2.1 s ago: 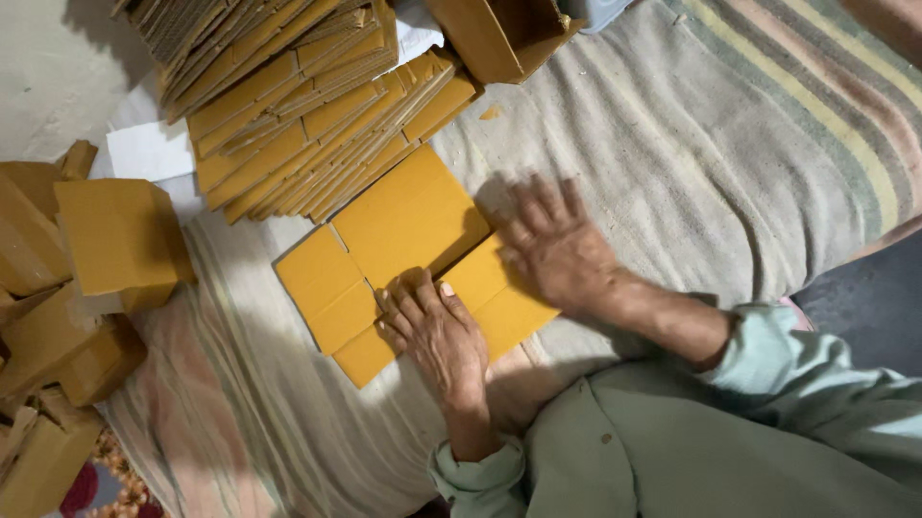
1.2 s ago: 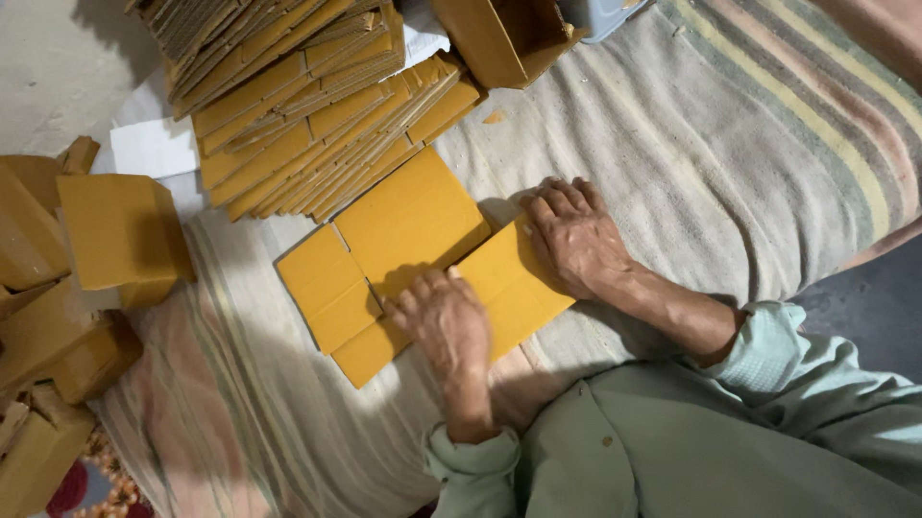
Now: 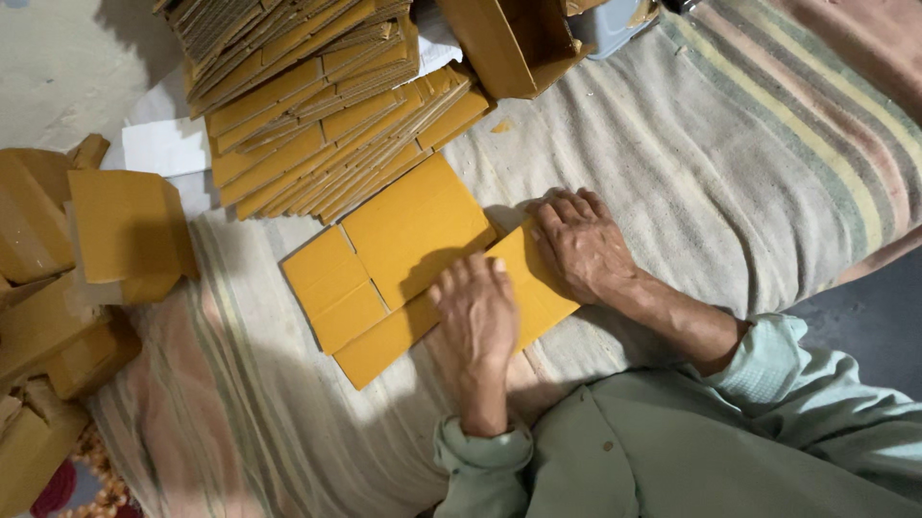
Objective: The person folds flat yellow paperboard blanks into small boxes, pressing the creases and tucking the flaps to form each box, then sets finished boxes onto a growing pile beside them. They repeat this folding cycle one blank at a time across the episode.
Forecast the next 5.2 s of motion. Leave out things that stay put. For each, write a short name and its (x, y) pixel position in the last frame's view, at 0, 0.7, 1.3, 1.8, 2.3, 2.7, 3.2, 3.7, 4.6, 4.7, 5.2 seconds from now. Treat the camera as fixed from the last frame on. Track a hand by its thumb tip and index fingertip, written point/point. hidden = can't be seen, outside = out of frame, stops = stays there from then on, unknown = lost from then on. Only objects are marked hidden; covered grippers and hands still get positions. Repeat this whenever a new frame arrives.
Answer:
left hand: (499, 263)/(482, 266) (462, 284)/(454, 279) (460, 282)/(453, 279) (513, 304)/(470, 255) (537, 347)/(469, 287) (540, 343)/(487, 278) (500, 314)/(451, 281) (486, 282)/(441, 255) (477, 278)/(469, 290) (474, 282)/(469, 291) (471, 285)/(464, 287)
right hand: (537, 234)/(536, 206) (468, 282)/(483, 268) (466, 283)/(477, 272) (509, 338)/(487, 245) (565, 340)/(521, 228) (536, 331)/(497, 253) (532, 283)/(542, 215) (525, 271)/(528, 204) (486, 281)/(486, 259) (478, 284)/(488, 271) (470, 289)/(472, 273)

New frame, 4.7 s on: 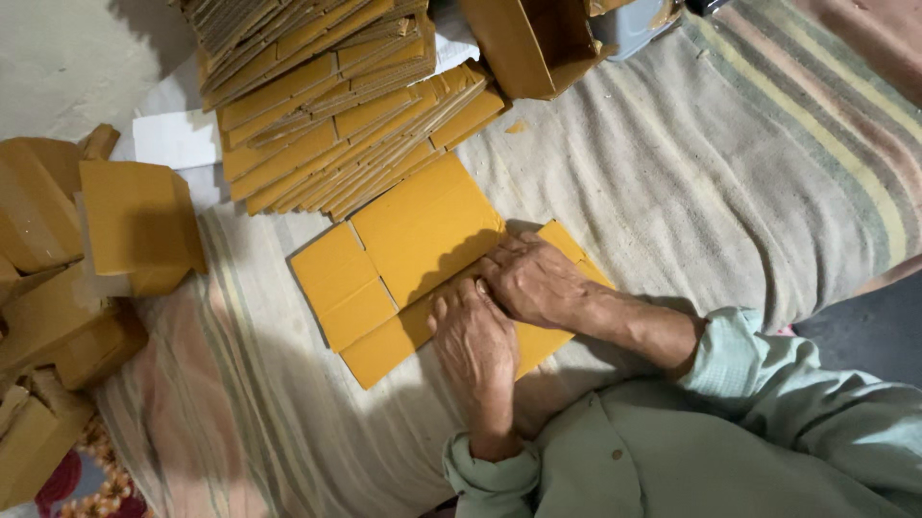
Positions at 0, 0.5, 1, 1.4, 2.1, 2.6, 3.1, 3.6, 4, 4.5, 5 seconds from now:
yellow paperboard box: (526, 301) (522, 303) (520, 303) (520, 303) (520, 303) (518, 302) (517, 296) (516, 290) (513, 294) (525, 278) (421, 298)
left hand: (484, 283)/(478, 292) (480, 286)/(473, 288) (481, 283)/(474, 289) (480, 285)/(473, 288) (488, 290)/(479, 288) (482, 302)/(472, 269) (543, 357)/(501, 299) (538, 352)/(493, 288) (517, 344)/(471, 301) (461, 386)/(433, 330) (496, 329)/(465, 313)
right hand: (486, 285)/(497, 272) (479, 290)/(481, 274) (492, 284)/(501, 274) (496, 278)/(507, 266) (493, 283)/(501, 266) (518, 279)/(524, 223) (554, 358)/(495, 263) (533, 347)/(490, 271) (555, 291)/(556, 216) (586, 227)/(587, 191) (503, 289)/(468, 248)

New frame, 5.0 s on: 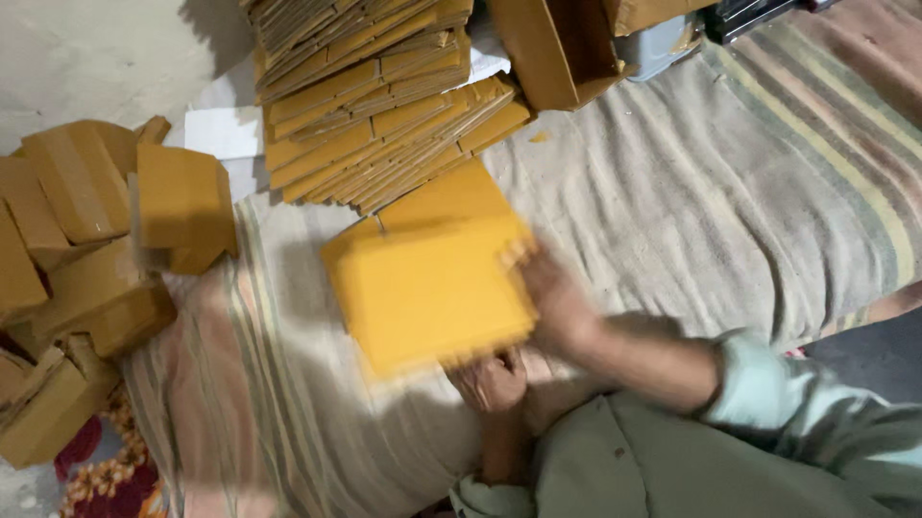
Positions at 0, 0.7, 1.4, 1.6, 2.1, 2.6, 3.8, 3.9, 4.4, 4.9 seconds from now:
yellow paperboard box blank: (432, 206) (426, 255) (454, 273) (499, 299) (528, 315) (510, 340) (528, 278) (527, 277) (525, 281) (521, 285)
left hand: (507, 333)/(478, 315) (393, 273)/(339, 278) (380, 326)/(346, 315) (402, 376)/(385, 336) (498, 382)/(441, 315) (566, 452)/(431, 412) (512, 370)/(442, 292) (515, 366)/(460, 288) (485, 321)/(419, 281) (499, 337)/(440, 277)
right hand: (516, 292)/(486, 250) (483, 226)/(496, 172) (538, 235)/(532, 201) (609, 253)/(585, 222) (600, 292)/(574, 241) (571, 212)/(503, 205) (621, 294)/(565, 236) (619, 295)/(566, 217) (594, 255)/(599, 178) (561, 278)/(560, 207)

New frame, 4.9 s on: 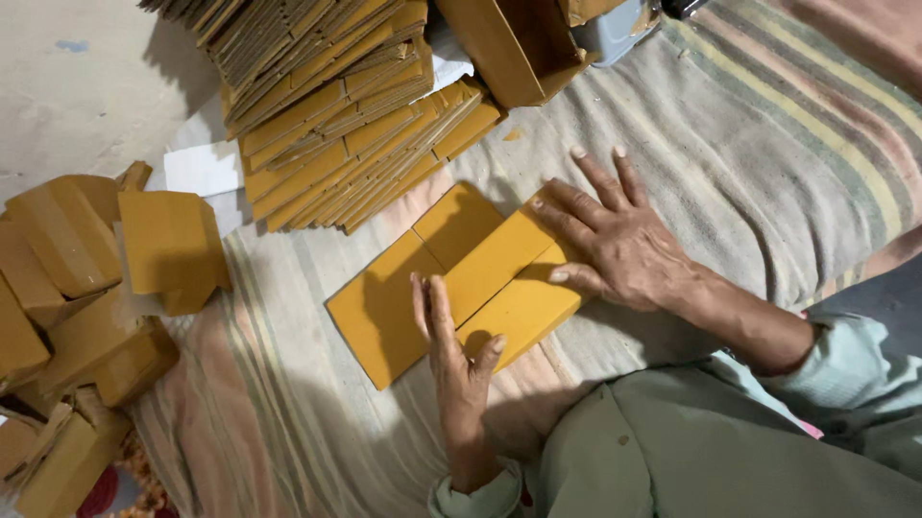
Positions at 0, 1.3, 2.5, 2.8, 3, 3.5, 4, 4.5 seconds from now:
yellow paperboard box blank: (511, 285) (515, 297) (521, 294) (520, 296) (519, 303) (518, 296) (535, 283) (533, 281)
left hand: (497, 339)/(432, 286) (480, 286)/(453, 252) (498, 267)/(479, 266) (520, 269)/(495, 242) (470, 287)/(454, 286) (547, 293)/(502, 241) (556, 356)/(476, 281) (541, 333)/(499, 276)
right hand: (552, 273)/(542, 202) (510, 275)/(504, 211) (521, 250)/(534, 217) (527, 255)/(537, 223) (524, 253)/(533, 231) (531, 255)/(540, 230) (537, 357)/(502, 279) (557, 314)/(519, 270)

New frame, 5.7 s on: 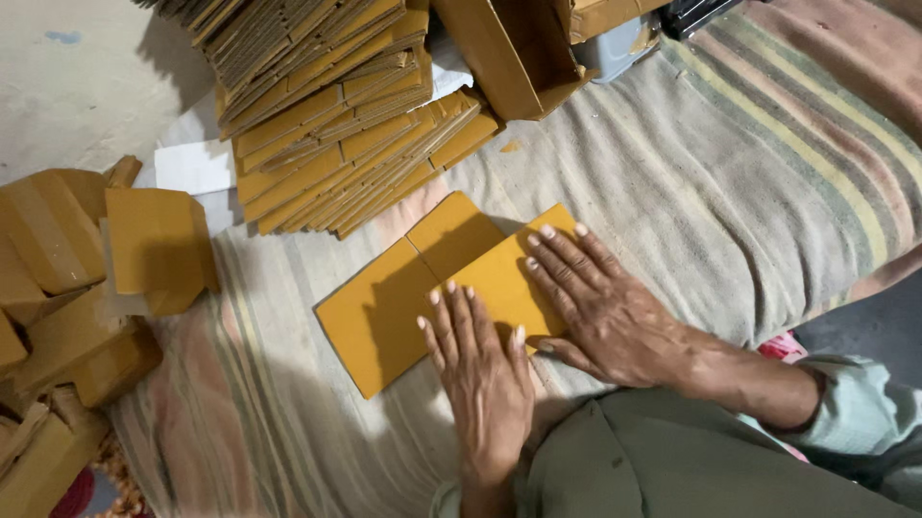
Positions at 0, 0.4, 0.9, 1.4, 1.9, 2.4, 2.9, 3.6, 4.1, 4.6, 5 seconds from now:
left hand: (517, 327)/(463, 288) (494, 283)/(471, 263) (489, 279)/(473, 274) (491, 276)/(475, 274) (509, 313)/(442, 282) (554, 363)/(488, 298) (547, 363)/(485, 296) (522, 336)/(463, 296) (514, 331)/(460, 294) (510, 330)/(457, 293) (510, 328)/(455, 288)
right hand: (537, 346)/(535, 256) (515, 315)/(499, 254) (498, 277)/(512, 256) (510, 282)/(532, 226) (563, 367)/(515, 244) (552, 325)/(515, 262) (543, 365)/(510, 262) (522, 311)/(517, 245) (511, 311)/(505, 244) (509, 311)/(504, 240) (507, 308)/(502, 237)

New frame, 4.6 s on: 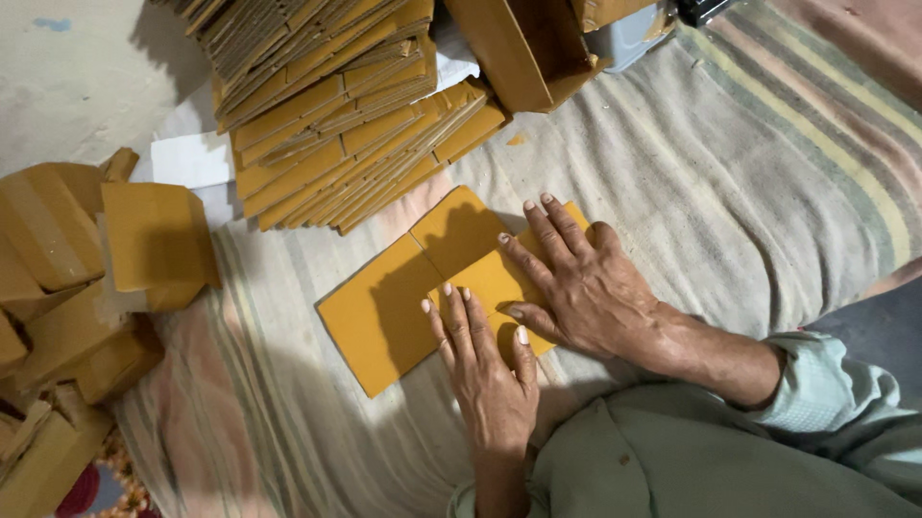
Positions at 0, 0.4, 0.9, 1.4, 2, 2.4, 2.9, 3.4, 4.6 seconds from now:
yellow paperboard box blank: (513, 288) (512, 286) (517, 286) (520, 291) (519, 288) (522, 288) (530, 291) (531, 295) (524, 304)
left hand: (516, 328)/(463, 290) (516, 325)/(461, 285) (507, 321)/(464, 273) (508, 321)/(466, 275) (506, 315)/(466, 272) (504, 301)/(465, 265) (495, 279)/(474, 256) (497, 293)/(482, 259) (489, 292)/(470, 264)
right hand: (515, 309)/(510, 235) (513, 306)/(508, 232) (514, 309)/(512, 234) (520, 315)/(512, 242) (517, 304)/(510, 238) (527, 291)/(511, 240) (511, 286)/(502, 228) (514, 287)/(505, 243) (542, 256)/(529, 221)

